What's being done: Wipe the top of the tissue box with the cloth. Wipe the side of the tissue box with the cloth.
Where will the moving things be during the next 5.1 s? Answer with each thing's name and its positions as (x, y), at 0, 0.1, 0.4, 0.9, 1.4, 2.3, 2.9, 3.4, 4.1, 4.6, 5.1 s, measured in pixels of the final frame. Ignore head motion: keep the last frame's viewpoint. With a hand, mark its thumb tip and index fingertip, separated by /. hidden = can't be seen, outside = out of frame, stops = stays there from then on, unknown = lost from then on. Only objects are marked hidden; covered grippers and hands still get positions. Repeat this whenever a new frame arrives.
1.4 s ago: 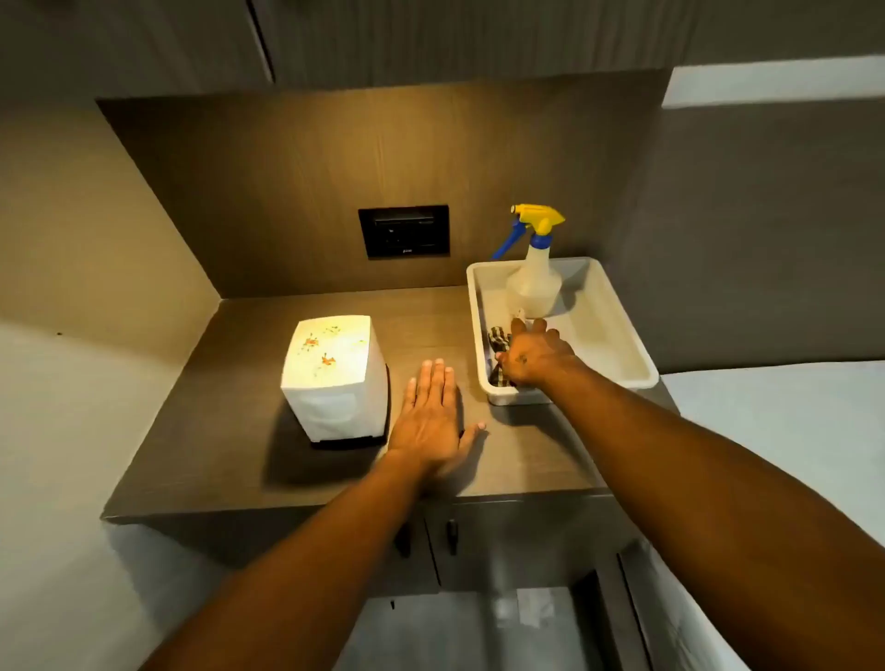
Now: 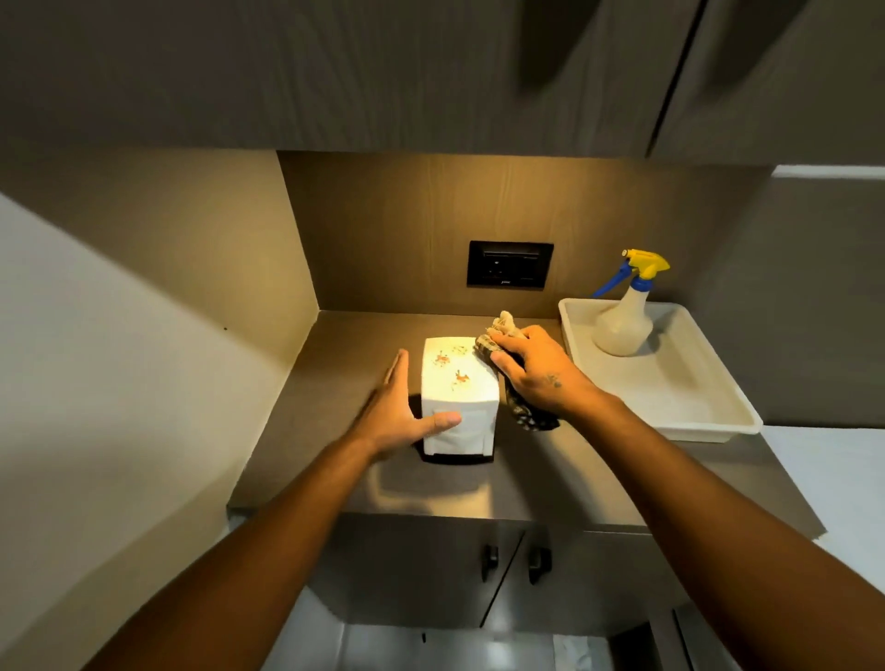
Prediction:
patterned cleaning cloth: (514, 374) (511, 374) (490, 360) (478, 365) (491, 361) (482, 384) (451, 368) (457, 363) (500, 467) (488, 398) (492, 382)
left hand: (462, 417)/(403, 348) (462, 431)/(419, 350) (463, 433)/(435, 354) (466, 434)/(439, 356) (468, 433)/(440, 355) (469, 433)/(440, 358) (469, 432)/(446, 359) (472, 434)/(449, 359) (488, 361)/(480, 330) (482, 368)/(478, 335) (481, 369)/(478, 335)
right hand: (494, 351)/(489, 333) (488, 349)/(488, 331) (466, 345)/(469, 330) (467, 365)/(460, 347) (483, 358)/(473, 341) (475, 392)/(464, 369) (445, 380)/(438, 357) (448, 379)/(448, 345) (518, 438)/(515, 429) (502, 379)/(499, 371) (504, 355)/(499, 349)

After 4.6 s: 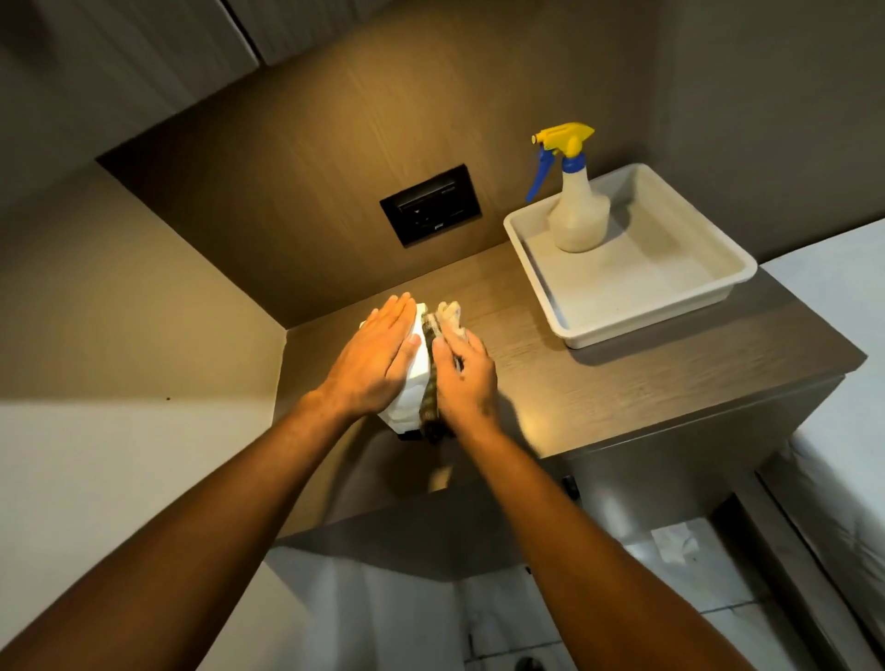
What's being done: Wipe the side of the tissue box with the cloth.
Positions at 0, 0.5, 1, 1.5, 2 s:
patterned cleaning cloth: (437, 362) (445, 341) (449, 350) (435, 344) (588, 287)
left hand: (414, 336)/(409, 301) (416, 336)/(410, 300) (416, 336)/(408, 301) (415, 333)/(408, 297) (537, 338)/(512, 289)
right hand: (439, 339)/(441, 330) (444, 310)/(441, 304) (451, 321)/(445, 317) (440, 312)/(437, 300) (575, 249)/(572, 254)

